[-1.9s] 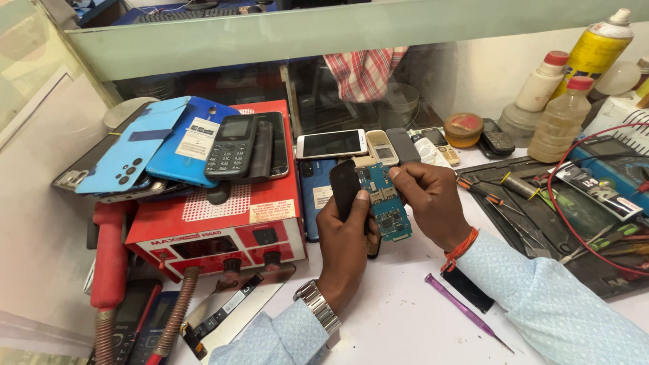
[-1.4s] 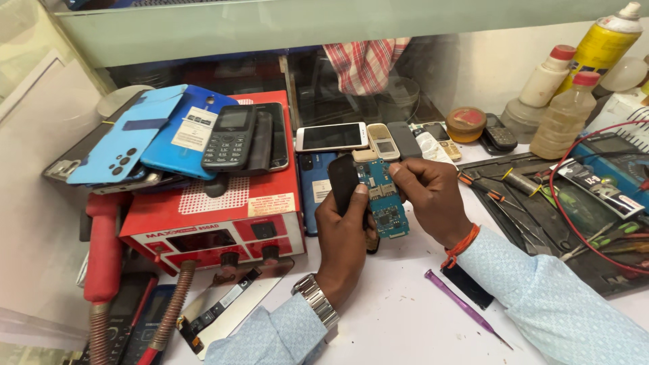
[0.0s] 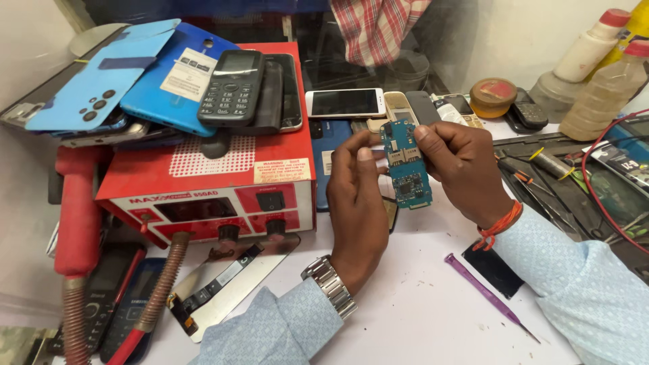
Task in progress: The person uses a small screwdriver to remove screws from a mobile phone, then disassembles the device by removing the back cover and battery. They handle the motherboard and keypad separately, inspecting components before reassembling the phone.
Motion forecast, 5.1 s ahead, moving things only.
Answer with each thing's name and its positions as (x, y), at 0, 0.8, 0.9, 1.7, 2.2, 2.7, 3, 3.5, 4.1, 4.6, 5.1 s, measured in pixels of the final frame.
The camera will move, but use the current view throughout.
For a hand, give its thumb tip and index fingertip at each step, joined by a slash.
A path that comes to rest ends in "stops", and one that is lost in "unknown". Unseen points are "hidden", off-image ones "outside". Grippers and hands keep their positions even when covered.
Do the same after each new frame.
blue phone motherboard: (407, 165) (415, 165) (416, 165) (416, 166) (416, 168) (419, 169) (419, 169) (432, 176) (447, 205) stops
left hand: (366, 152)/(372, 134) (401, 164)/(419, 159) (401, 164)/(419, 158) (394, 163)/(419, 154) (408, 172)/(419, 157) (414, 171)/(424, 163) (414, 171)/(426, 164) (398, 167)/(430, 185) (395, 168)/(424, 203) (398, 168)/(424, 204) (401, 167)/(423, 202)
right hand: (419, 130)/(414, 158) (433, 128)/(428, 157) (433, 128)/(428, 157) (434, 129)/(428, 157) (435, 131)/(427, 155) (442, 136)/(430, 149) (444, 135)/(431, 149) (448, 135)/(441, 162) (452, 157)/(452, 193) (453, 157)/(446, 190) (453, 156)/(443, 187)

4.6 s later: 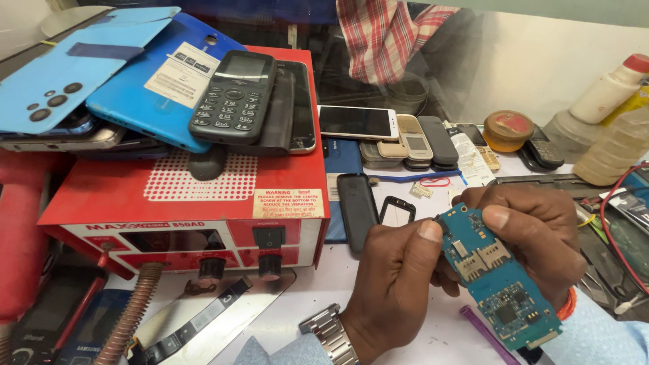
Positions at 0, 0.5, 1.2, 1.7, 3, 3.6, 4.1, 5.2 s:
blue phone motherboard: (493, 276) (494, 274) (493, 275) (496, 279) (456, 250) (427, 208) (433, 191) (431, 212)
left hand: (431, 222)/(456, 268) (434, 222)/(456, 266) (434, 221)/(456, 266) (435, 222)/(458, 268) (414, 201)/(432, 240) (387, 186)/(404, 217) (413, 184)/(435, 217) (391, 182)/(458, 224)
right hand: (501, 215)/(486, 254) (497, 212)/(479, 248) (499, 214)/(482, 249) (504, 217)/(483, 248) (465, 197)/(455, 225) (442, 219)/(433, 236) (477, 173)/(435, 214) (451, 180)/(435, 171)

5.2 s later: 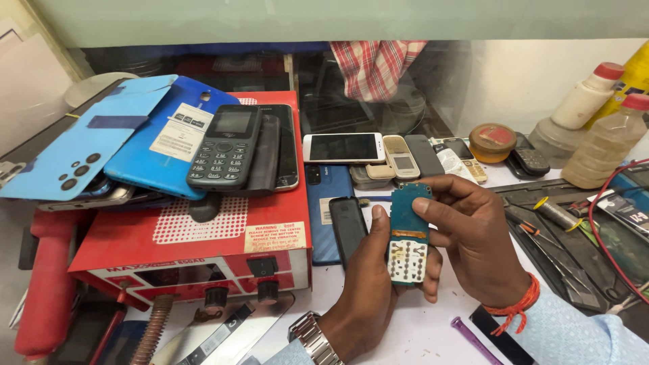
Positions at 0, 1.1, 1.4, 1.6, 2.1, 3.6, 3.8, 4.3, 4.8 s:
blue phone motherboard: (410, 233) (397, 233) (398, 232) (398, 232) (396, 230) (420, 240) (426, 242) (405, 251) (408, 258)
left hand: (371, 209)/(435, 242) (357, 207)/(408, 215) (358, 205)/(414, 223) (359, 206)/(414, 221) (354, 205)/(419, 234) (381, 210)/(447, 257) (385, 209)/(453, 260) (366, 220)/(431, 267) (371, 226)/(438, 276)
right hand: (424, 203)/(412, 194) (406, 224)/(397, 173) (400, 235)/(398, 174) (408, 221)/(400, 178) (396, 245)/(394, 171) (465, 198)/(421, 188) (471, 197)/(426, 187) (447, 208)/(401, 200) (451, 217)/(404, 205)

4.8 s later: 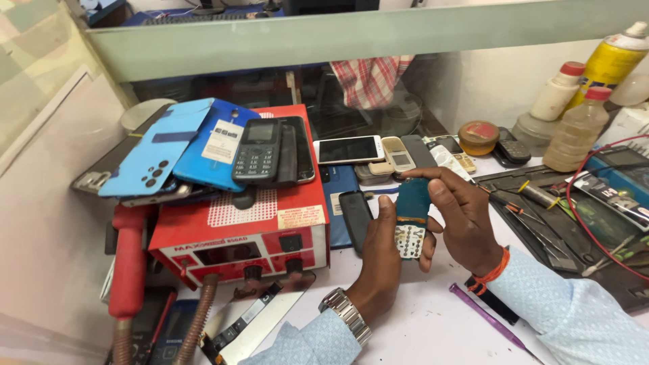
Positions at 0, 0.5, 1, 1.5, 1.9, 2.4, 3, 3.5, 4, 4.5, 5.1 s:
blue phone motherboard: (411, 218) (411, 216) (412, 216) (410, 218) (410, 216) (408, 213) (403, 212) (404, 215) (404, 214) (405, 213) (394, 208)
left hand: (381, 196)/(435, 232) (381, 192)/(434, 228) (380, 194)/(433, 229) (378, 195)/(433, 230) (375, 195)/(430, 230) (374, 194)/(419, 214) (372, 191)/(418, 212) (373, 193)/(419, 221) (373, 192)/(425, 216) (370, 192)/(421, 212) (356, 191)/(419, 214)
right hand: (439, 182)/(405, 180) (431, 184)/(405, 178) (431, 185)/(406, 179) (432, 184)/(402, 179) (436, 185)/(401, 176) (403, 219)/(400, 170) (407, 205)/(400, 167) (407, 203)/(398, 170) (402, 211)/(395, 166) (498, 162)/(399, 153) (442, 151)/(422, 145)

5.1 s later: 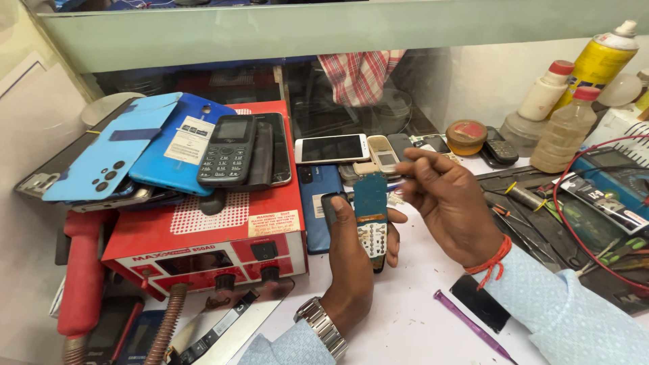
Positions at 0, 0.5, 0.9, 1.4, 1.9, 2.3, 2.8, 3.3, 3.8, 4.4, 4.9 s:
blue phone motherboard: (371, 216) (357, 211) (354, 211) (355, 211) (356, 212) (355, 213) (356, 212) (355, 213) (378, 217) (428, 168) (393, 195)
left hand: (331, 198)/(399, 222) (319, 203)/(386, 216) (318, 203)/(382, 215) (317, 203)/(379, 216) (319, 203)/(381, 216) (322, 204)/(383, 217) (322, 203)/(381, 214) (322, 204)/(382, 214) (348, 201)/(398, 229) (331, 199)/(375, 192) (329, 203)/(330, 183)
right hand: (423, 155)/(404, 147) (437, 162)/(418, 188) (424, 170)/(402, 176) (418, 173)/(398, 169) (416, 155)/(401, 188) (411, 167)/(407, 187) (400, 183)/(385, 177) (407, 177)/(404, 187) (382, 220)/(362, 217) (424, 164)/(415, 166) (386, 203)/(388, 196)

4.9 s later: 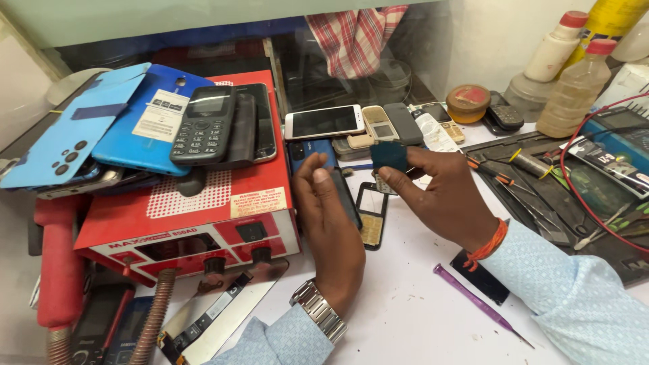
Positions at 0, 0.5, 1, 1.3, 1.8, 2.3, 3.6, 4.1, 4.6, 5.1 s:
blue phone motherboard: (388, 165) (384, 174) (379, 180) (381, 179) (382, 181) (404, 150) (398, 178) (395, 178) (396, 170) (419, 156)
phone front housing with keypad: (370, 216) (370, 216) (370, 216) (370, 216) (370, 216) (370, 216) (370, 216) (370, 216) (370, 216) (382, 196)
left hand: (320, 175)/(321, 155) (349, 184)/(336, 161) (356, 183)/(355, 162) (378, 193)/(365, 160) (380, 188)/(370, 164) (339, 177)/(331, 152) (330, 182)/(314, 149) (331, 183)/(316, 152) (334, 183)/(323, 151) (384, 196)/(364, 160)
right hand: (382, 174)/(384, 166) (379, 179)/(378, 174) (389, 163)/(366, 170) (390, 160)/(370, 173) (391, 165)/(370, 176) (411, 142)/(414, 159) (395, 161)/(385, 168) (382, 194)/(398, 176) (389, 185)/(399, 168) (396, 163)/(408, 127)

